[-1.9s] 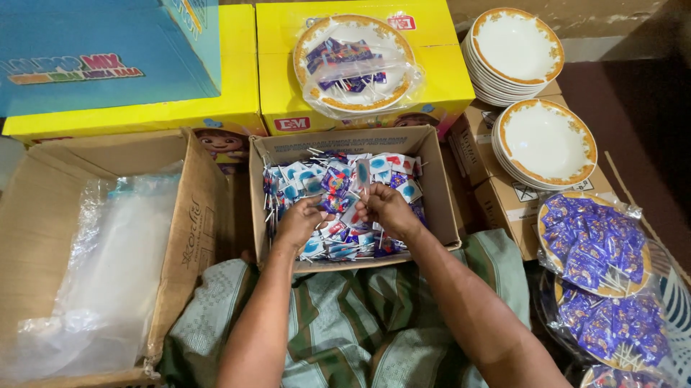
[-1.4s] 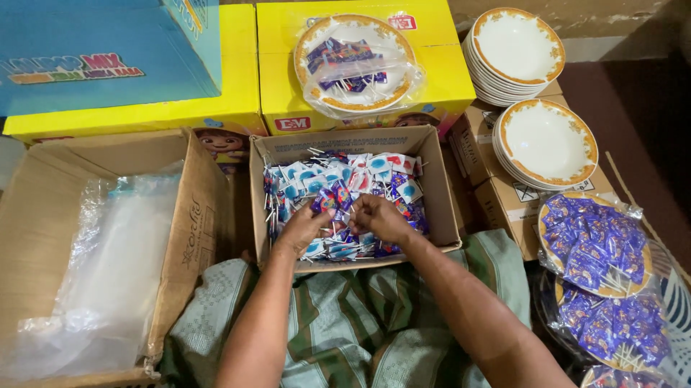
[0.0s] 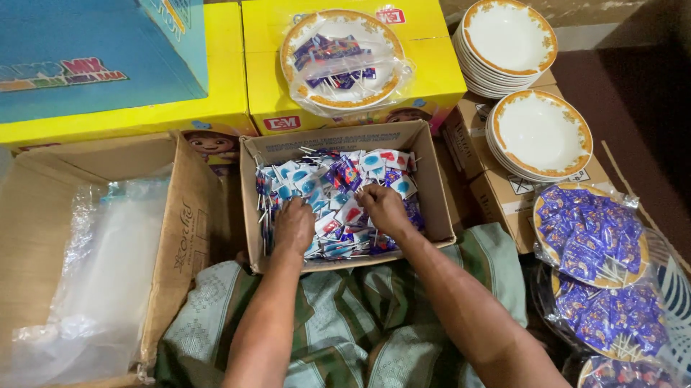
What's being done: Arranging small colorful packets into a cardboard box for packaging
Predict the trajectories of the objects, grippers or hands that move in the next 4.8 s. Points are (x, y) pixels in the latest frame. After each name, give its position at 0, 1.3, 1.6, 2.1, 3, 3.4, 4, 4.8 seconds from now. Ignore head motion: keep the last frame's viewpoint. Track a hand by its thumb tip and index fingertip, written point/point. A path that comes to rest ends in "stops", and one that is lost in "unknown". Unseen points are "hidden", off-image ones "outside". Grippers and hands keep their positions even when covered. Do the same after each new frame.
bunch of purple-wrapped lollipops: (345, 176) (328, 192) (325, 196) (325, 195) (365, 133) (338, 73) (344, 76) (344, 76)
left hand: (316, 218)/(309, 216) (330, 215)/(325, 205) (327, 215)/(324, 207) (322, 205)/(316, 196) (314, 198)/(313, 194) (329, 207)/(324, 205) (300, 199)/(296, 199) (319, 234)/(318, 215)
right hand: (358, 194)/(355, 199) (344, 208)/(340, 211) (341, 212)/(335, 216) (344, 212)/(339, 215) (381, 159)/(377, 170) (370, 65)/(356, 76) (363, 129)/(354, 130) (335, 216)/(333, 210)

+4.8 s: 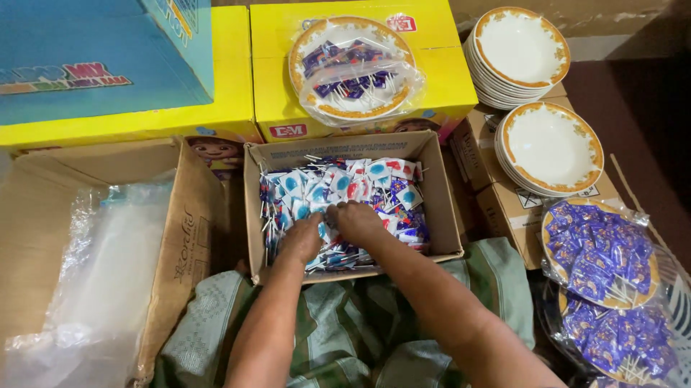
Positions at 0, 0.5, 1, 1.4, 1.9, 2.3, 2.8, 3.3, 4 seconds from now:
bunch of purple-wrapped lollipops: hidden (349, 208) (343, 212) (337, 224) (334, 224) (341, 197) (330, 213) (353, 191) (341, 204)
left hand: (322, 243)/(322, 224) (322, 213)/(309, 205) (321, 209)/(320, 208) (330, 227)/(328, 211) (328, 218)/(323, 211) (309, 208)/(312, 202) (311, 219)/(320, 200) (328, 211)/(337, 213) (340, 220)/(334, 226)
right hand: (339, 225)/(337, 219) (366, 204)/(363, 200) (358, 214)/(357, 209) (357, 220)/(351, 212) (354, 224)/(349, 220) (360, 215)/(357, 218) (348, 233)/(345, 242) (355, 212)/(354, 218) (349, 221)/(349, 228)

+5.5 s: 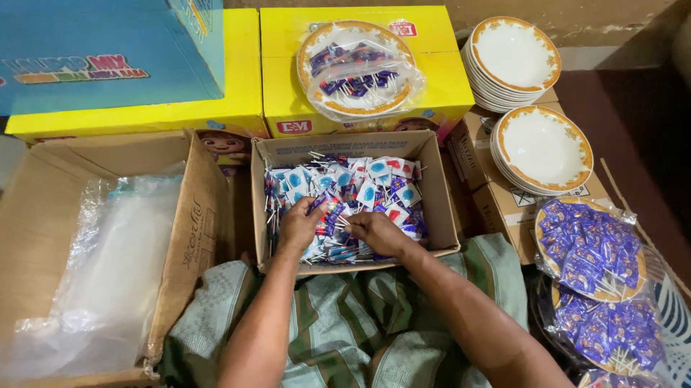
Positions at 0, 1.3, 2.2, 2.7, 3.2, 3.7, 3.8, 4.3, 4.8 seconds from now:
bunch of purple-wrapped lollipops: (327, 213) (341, 79) (350, 85) (356, 85) stops
bunch of purple-wrapped lollipops: hidden hidden hidden hidden hidden (343, 201) (339, 192) (318, 196) (309, 196)
left hand: (328, 206)/(323, 207) (338, 211)/(332, 209) (328, 210)/(323, 215) (310, 222)/(305, 209) (330, 235)/(331, 226) (329, 204)/(326, 204) (317, 195)/(322, 201) (328, 205)/(322, 199) (311, 207)/(306, 200)
right hand: (346, 227)/(344, 229) (362, 64)/(358, 63) (351, 101)/(346, 93) (358, 219)/(346, 204) (339, 228)/(340, 220) (357, 201)/(355, 194) (362, 198)/(358, 189) (347, 209)/(338, 190) (347, 225)/(340, 222)

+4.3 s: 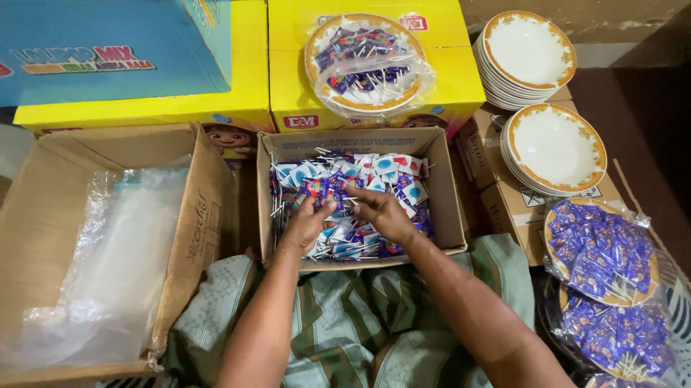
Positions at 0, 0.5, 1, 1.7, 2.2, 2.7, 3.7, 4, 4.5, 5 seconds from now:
bunch of purple-wrapped lollipops: (324, 193) (315, 193) (334, 201) (318, 192) (321, 190) (321, 190) (338, 193) (340, 198) (337, 199) (328, 202)
left hand: (334, 202)/(328, 195) (317, 203)/(312, 197) (331, 211)/(327, 205) (322, 203)/(317, 197) (317, 198)/(317, 192) (321, 197)/(322, 194) (334, 208)/(325, 193) (343, 220)/(336, 201) (333, 206)/(331, 205) (328, 204)/(318, 199)
right hand: (353, 207)/(345, 187) (353, 223)/(346, 219) (360, 199)/(360, 197) (347, 227)/(344, 225) (350, 221)/(350, 219) (341, 237)/(341, 239) (353, 214)/(353, 220) (350, 211)/(353, 222) (351, 215)/(358, 226) (350, 225)/(353, 228)

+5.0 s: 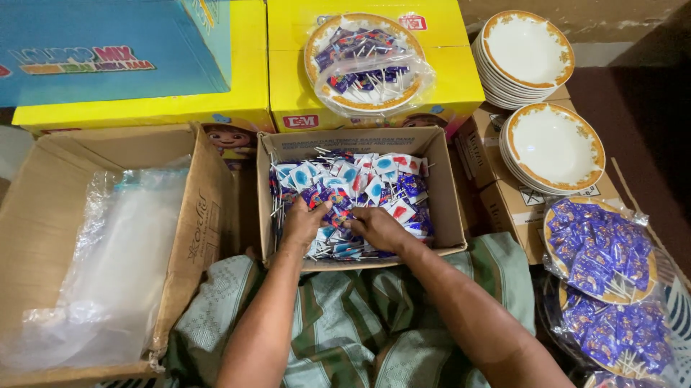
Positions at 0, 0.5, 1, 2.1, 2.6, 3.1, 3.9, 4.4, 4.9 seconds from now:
bunch of purple-wrapped lollipops: (327, 202) (304, 194) (327, 196) (325, 192) (367, 171) (376, 175) (355, 184) (345, 194) (345, 198)
left hand: (326, 203)/(317, 198) (307, 197)/(298, 194) (326, 201)/(319, 197) (332, 200)/(316, 188) (325, 226)/(319, 220) (326, 225)/(319, 227) (322, 202)/(311, 185) (331, 210)/(335, 198) (327, 201)/(332, 198)
right hand: (349, 224)/(352, 227) (355, 229)/(351, 219) (345, 211)/(348, 212) (335, 215)/(337, 227) (376, 193)/(375, 206) (381, 196)/(378, 205) (363, 203)/(364, 214) (355, 212)/(353, 220) (353, 216)/(352, 222)

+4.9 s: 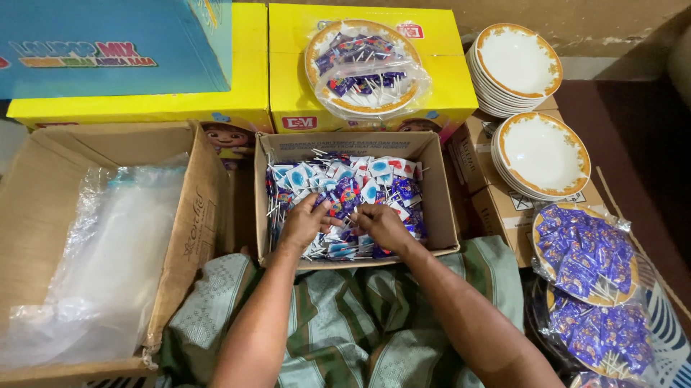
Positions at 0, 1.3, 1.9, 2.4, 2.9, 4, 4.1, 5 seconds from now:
bunch of purple-wrapped lollipops: (341, 199) (369, 85) (361, 79) stops
left hand: (324, 202)/(329, 199) (341, 213)/(342, 210) (350, 215)/(344, 214) (352, 219)/(342, 218) (342, 220)/(337, 216) (325, 230)/(323, 228) (323, 225)/(325, 226) (323, 214)/(325, 208)
right hand: (349, 218)/(348, 223) (388, 92)/(384, 93) (382, 73)/(378, 70) (357, 99)/(362, 84) (342, 97)/(353, 83) (363, 230)/(345, 216) (356, 228)/(345, 224) (361, 206)/(351, 192)

